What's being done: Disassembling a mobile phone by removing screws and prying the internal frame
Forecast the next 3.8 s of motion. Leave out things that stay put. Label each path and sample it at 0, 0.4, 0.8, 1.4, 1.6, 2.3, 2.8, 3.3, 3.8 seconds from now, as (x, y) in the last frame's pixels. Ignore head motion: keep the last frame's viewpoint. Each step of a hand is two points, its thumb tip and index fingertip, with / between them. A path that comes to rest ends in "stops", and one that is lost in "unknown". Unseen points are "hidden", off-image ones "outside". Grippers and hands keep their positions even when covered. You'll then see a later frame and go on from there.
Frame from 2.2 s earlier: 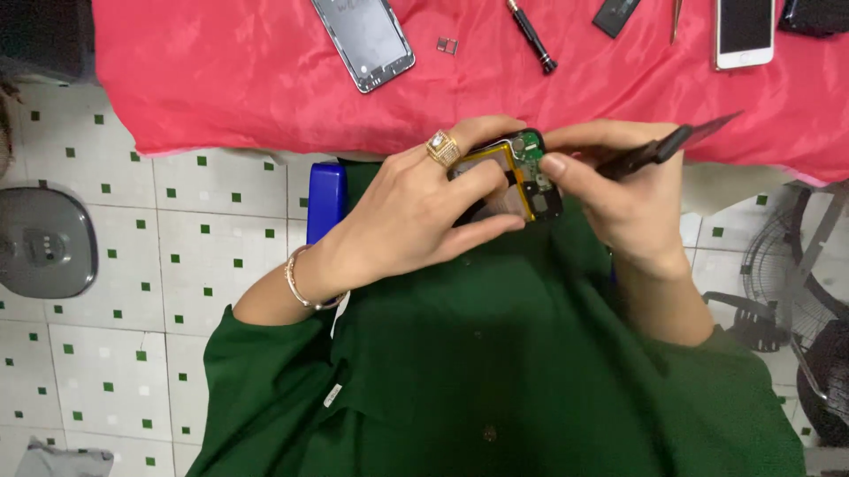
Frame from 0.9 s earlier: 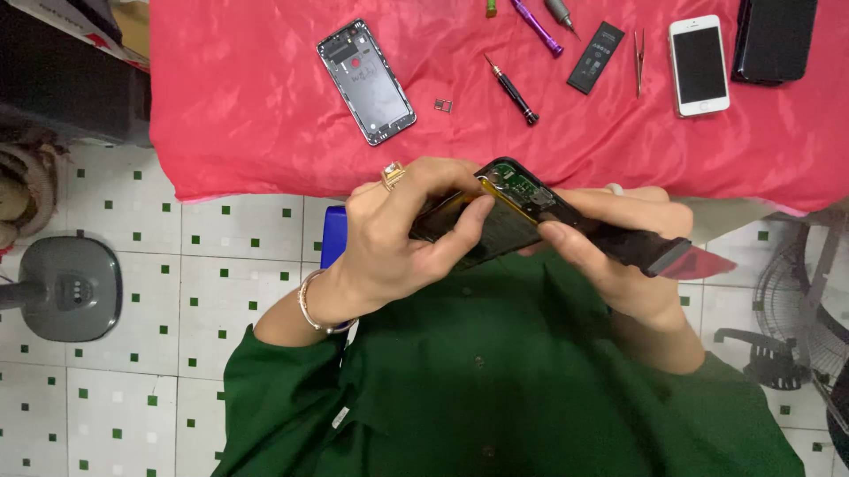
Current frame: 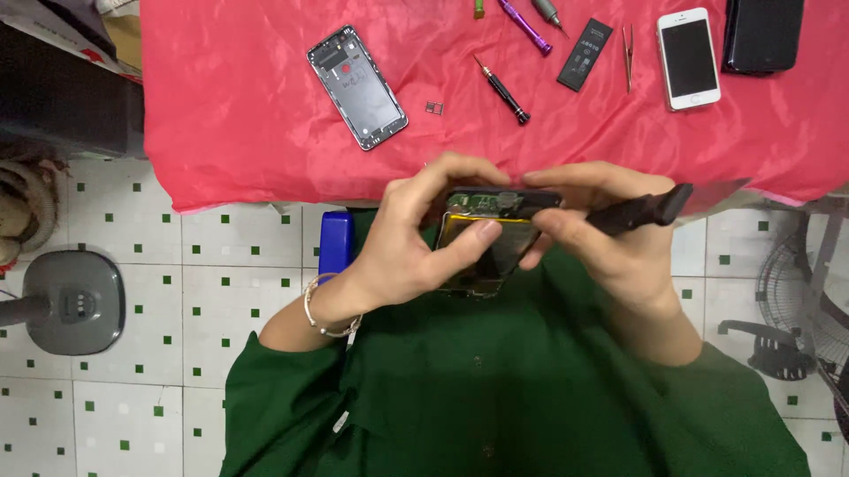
opened phone with exposed battery: (488, 238) (482, 243) (461, 262) (461, 265) (460, 267) (450, 273) (445, 264) (447, 247) (430, 230)
black-handled pry blade: (653, 208) (672, 190) (658, 186) (627, 200) (615, 204) (591, 202) (543, 134) (473, 110) (473, 110)
left hand: (493, 224)/(500, 180) (462, 199)/(526, 174) (433, 194)/(532, 224) (428, 207)/(529, 229) (430, 217)/(531, 231) (416, 201)/(521, 223) (416, 211)/(512, 236) (447, 215)/(508, 225) (430, 200)/(487, 198)
right hand: (533, 215)/(531, 178) (553, 213)/(545, 166) (639, 222)/(592, 158) (618, 214)/(590, 191) (602, 202)/(584, 178) (567, 219)/(584, 166) (527, 145)/(536, 124) (512, 93)/(511, 81) (524, 95)/(519, 85)

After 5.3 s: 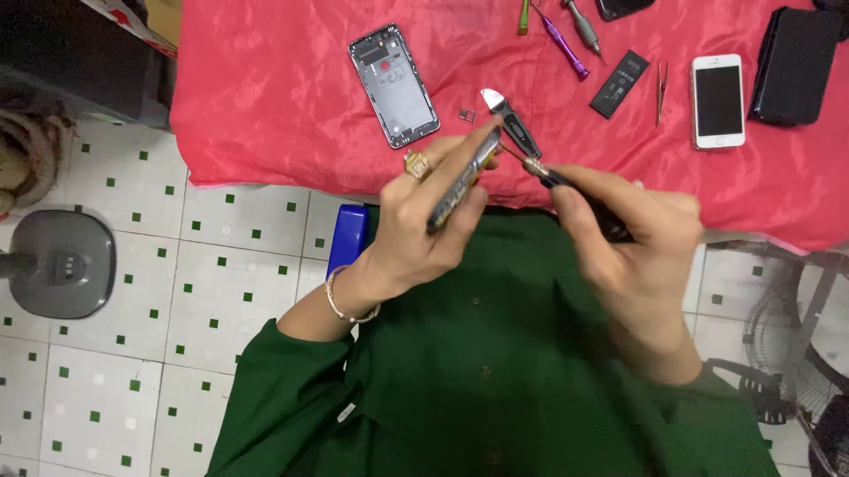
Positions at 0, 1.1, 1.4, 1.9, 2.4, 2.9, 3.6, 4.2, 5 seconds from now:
opened phone with exposed battery: (463, 179) (469, 81) (442, 87) (356, 104) (356, 101) (370, 1) outside outside outside
black precision screwdriver: (564, 188) (583, 38) (550, 40) (433, 63) (431, 62) outside outside outside outside
left hand: (479, 185)/(487, 128) (499, 47)/(489, 87) (472, 47)/(466, 77) (378, 73)/(378, 102) (378, 67)/(376, 86) outside outside outside outside
right hand: (558, 187)/(555, 174) (539, 54)/(542, 50) (520, 39)/(520, 57) (422, 73)/(420, 62) (423, 71)/(420, 61) outside outside outside outside

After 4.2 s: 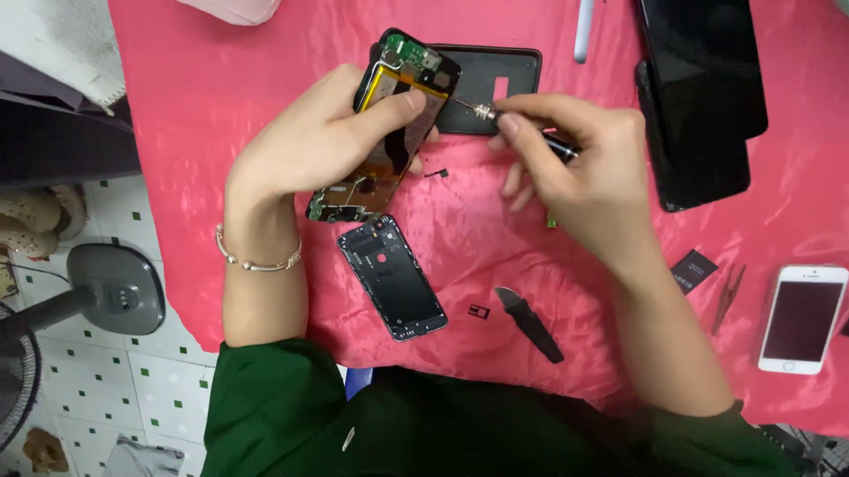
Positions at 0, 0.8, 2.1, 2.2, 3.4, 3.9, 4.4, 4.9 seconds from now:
opened phone with exposed battery: (386, 129) (398, 134) (462, 134) (442, 125) (476, 244) (500, 349) (505, 307) (520, 274)
black precision screwdriver: (521, 130) (529, 127) (538, 91) (527, 89) hidden hidden hidden (537, 316)
left hand: (424, 97)/(415, 142) (431, 101)/(416, 149) (487, 130)/(468, 155) (472, 109)/(446, 140) (511, 229)/(549, 194) (500, 349)/(600, 295) (504, 343)/(555, 283) (524, 292)/(580, 210)
right hand: (503, 121)/(494, 114) (506, 130)/(515, 109) (504, 116)/(507, 128) (506, 116)/(503, 126) (510, 286)/(524, 254) (634, 347)/(687, 277) (571, 321)/(623, 288) (533, 284)/(613, 243)

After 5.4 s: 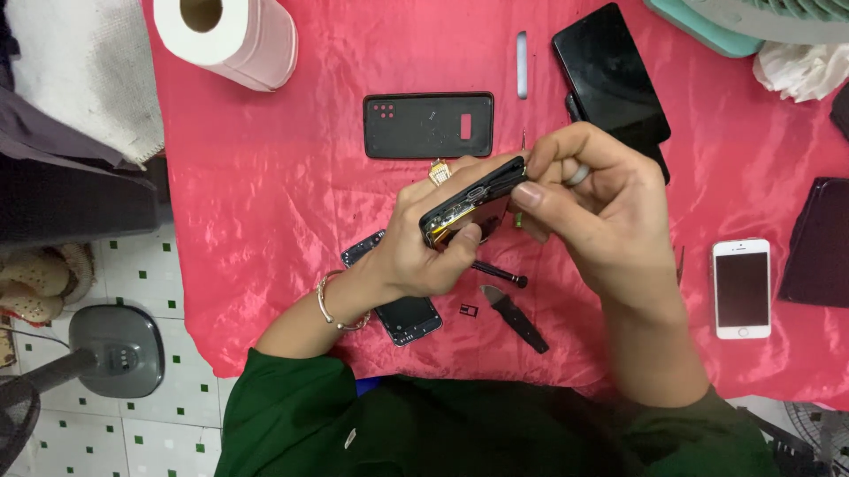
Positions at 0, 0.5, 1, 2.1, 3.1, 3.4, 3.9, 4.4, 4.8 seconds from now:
opened phone with exposed battery: (475, 207) (476, 209) (484, 215) (478, 217) (469, 231) (475, 218) (465, 217) (457, 221) (469, 227)
left hand: (479, 222)/(510, 161) (477, 221)/(513, 163) (474, 234)/(521, 175) (468, 233)/(517, 170) (476, 237)/(477, 235) (472, 238)/(483, 231) (464, 233)/(500, 213) (460, 236)/(497, 220) (454, 260)/(504, 184)
right hand: (516, 184)/(531, 178) (520, 186)/(539, 171) (499, 209)/(517, 207) (497, 202)/(521, 192) (500, 210)/(517, 185) (495, 213)/(520, 172) (474, 216)/(486, 190) (475, 212)/(487, 194) (496, 214)/(493, 215)

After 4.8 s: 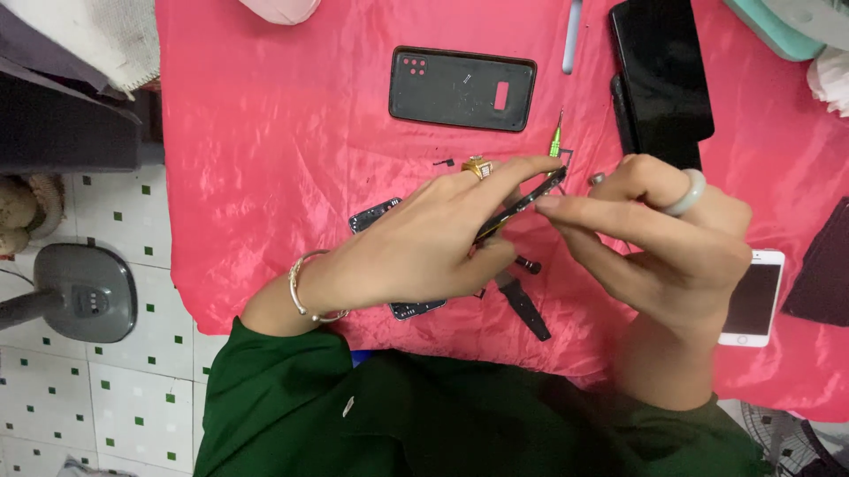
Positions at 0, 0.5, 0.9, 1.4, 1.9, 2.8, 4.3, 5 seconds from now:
opened phone with exposed battery: (517, 209) (520, 203) (517, 215) (512, 222) (523, 211) (503, 255) (498, 232) (503, 304)
left hand: (494, 242)/(562, 166) (499, 246)/(553, 147) (501, 243)/(559, 167) (492, 240)/(557, 199) (499, 239)/(563, 211) (500, 267)/(553, 244) (498, 240)/(551, 227) (493, 334)/(582, 263)
right hand: (550, 198)/(551, 199) (517, 230)/(548, 213) (512, 215)/(551, 204) (519, 211)/(550, 206) (555, 193)/(586, 169) (579, 239)/(612, 190) (654, 212)/(630, 176) (521, 326)/(536, 299)

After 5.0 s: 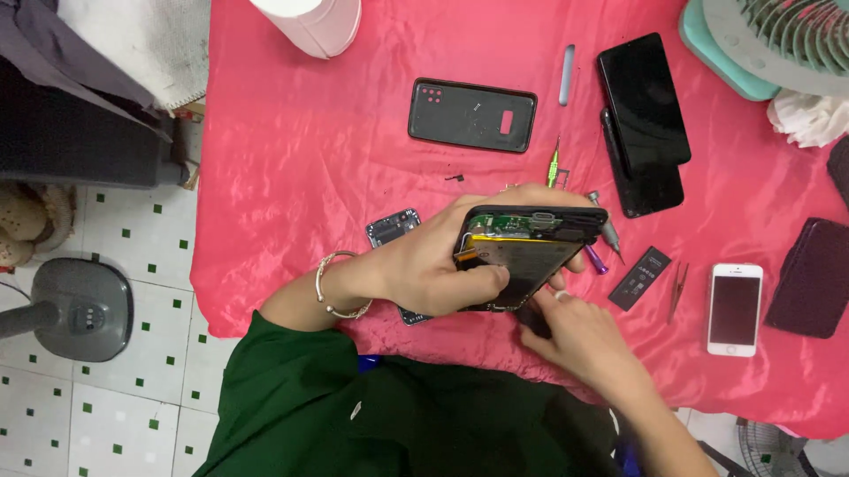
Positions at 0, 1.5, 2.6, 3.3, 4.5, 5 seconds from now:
opened phone with exposed battery: (520, 254) (526, 249) (541, 255) (543, 253) (544, 236) (543, 256)
black-handled pry blade: (533, 319) (666, 263) (648, 265) (641, 261) (673, 216) (653, 228)
left hand: (514, 274)/(585, 223) (525, 257)/(585, 209) (540, 266)/(598, 252) (545, 261)/(595, 232) (521, 256)/(597, 194) (519, 267)/(598, 224)
right hand: (523, 329)/(537, 305) (657, 260)/(658, 246) (622, 262)/(624, 252) (619, 256)/(620, 250) (581, 229)/(614, 216) (581, 261)/(609, 238)

